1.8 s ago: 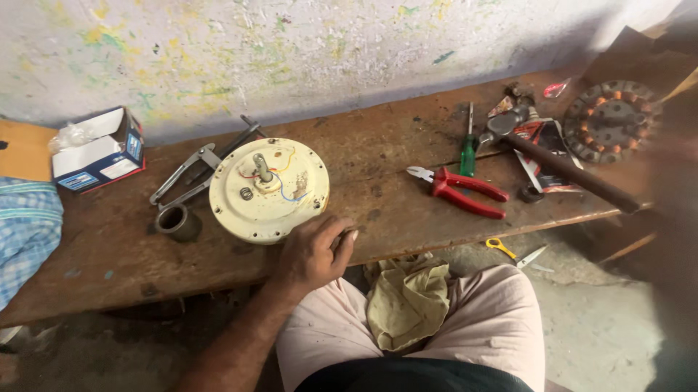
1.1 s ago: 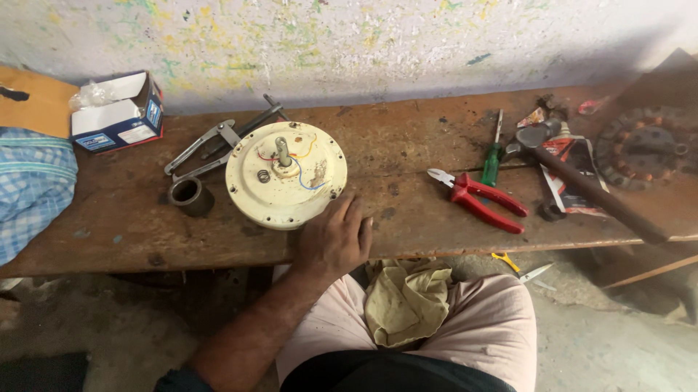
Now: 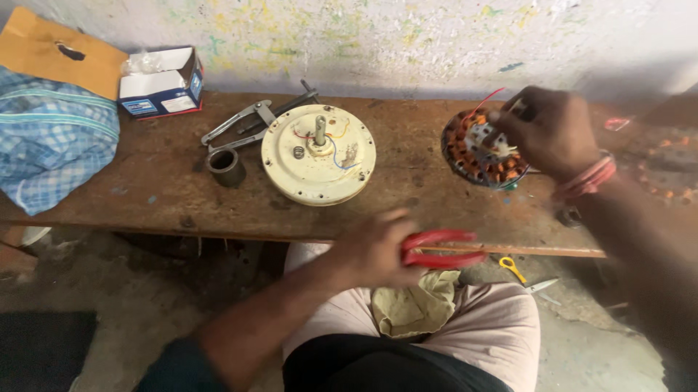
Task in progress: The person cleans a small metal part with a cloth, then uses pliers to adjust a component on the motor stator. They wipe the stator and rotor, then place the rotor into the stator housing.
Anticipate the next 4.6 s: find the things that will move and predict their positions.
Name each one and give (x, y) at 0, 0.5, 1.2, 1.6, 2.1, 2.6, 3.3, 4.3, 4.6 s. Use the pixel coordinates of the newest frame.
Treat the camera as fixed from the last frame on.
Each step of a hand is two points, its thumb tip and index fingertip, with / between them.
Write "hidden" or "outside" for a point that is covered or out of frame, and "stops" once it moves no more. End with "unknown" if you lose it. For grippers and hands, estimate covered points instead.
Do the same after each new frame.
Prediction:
red-handled cutting pliers: (425, 250) (155, 140) (172, 163) (181, 159) stops
copper-wound stator with shaft and lead wires: (485, 150) (444, 179) (483, 158) stops
left hand: (417, 273)/(412, 242) (175, 153)/(149, 151) (183, 155)/(135, 145) (364, 182)/(362, 162) (459, 133)/(465, 122) (466, 116)/(469, 109) (469, 122)/(469, 115) (486, 142)/(486, 137) (488, 143)/(489, 136)
right hand: (489, 117)/(505, 119) (446, 149)/(462, 149) (480, 144)/(481, 131) (525, 165)/(531, 157) (516, 176)/(527, 165) (498, 143)/(503, 129) (492, 128)/(493, 122) (527, 139)/(535, 131) (501, 152)/(505, 150)

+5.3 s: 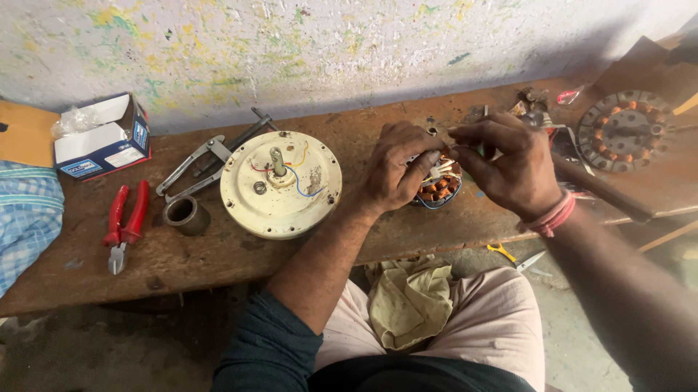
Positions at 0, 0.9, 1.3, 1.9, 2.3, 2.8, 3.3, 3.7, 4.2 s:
left hand: (434, 155)/(441, 149) (437, 154)/(435, 153) (434, 156)/(434, 150) (435, 155)/(433, 150) (436, 153)/(433, 150) (434, 150)/(432, 149) (429, 143)/(428, 136) (431, 147)/(431, 140) (433, 149)/(432, 143)
right hand: (454, 154)/(456, 141) (469, 142)/(462, 155) (454, 154)/(451, 145) (459, 155)/(456, 144) (458, 151)/(461, 154) (475, 143)/(465, 164) (460, 187)/(471, 186) (459, 185)/(471, 183) (456, 179)/(456, 177)

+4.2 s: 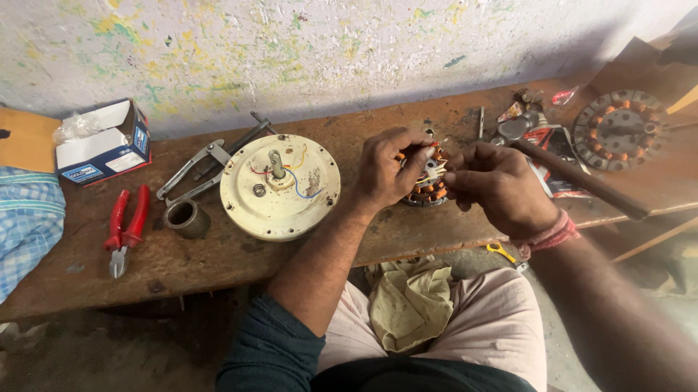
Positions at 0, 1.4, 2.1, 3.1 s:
left hand: (429, 148)/(429, 143) (432, 163)/(436, 144) (429, 156)/(432, 153) (434, 158)/(436, 155)
right hand: (452, 178)/(453, 176) (445, 151)/(455, 148) (457, 151)/(460, 139) (451, 156)/(451, 162)

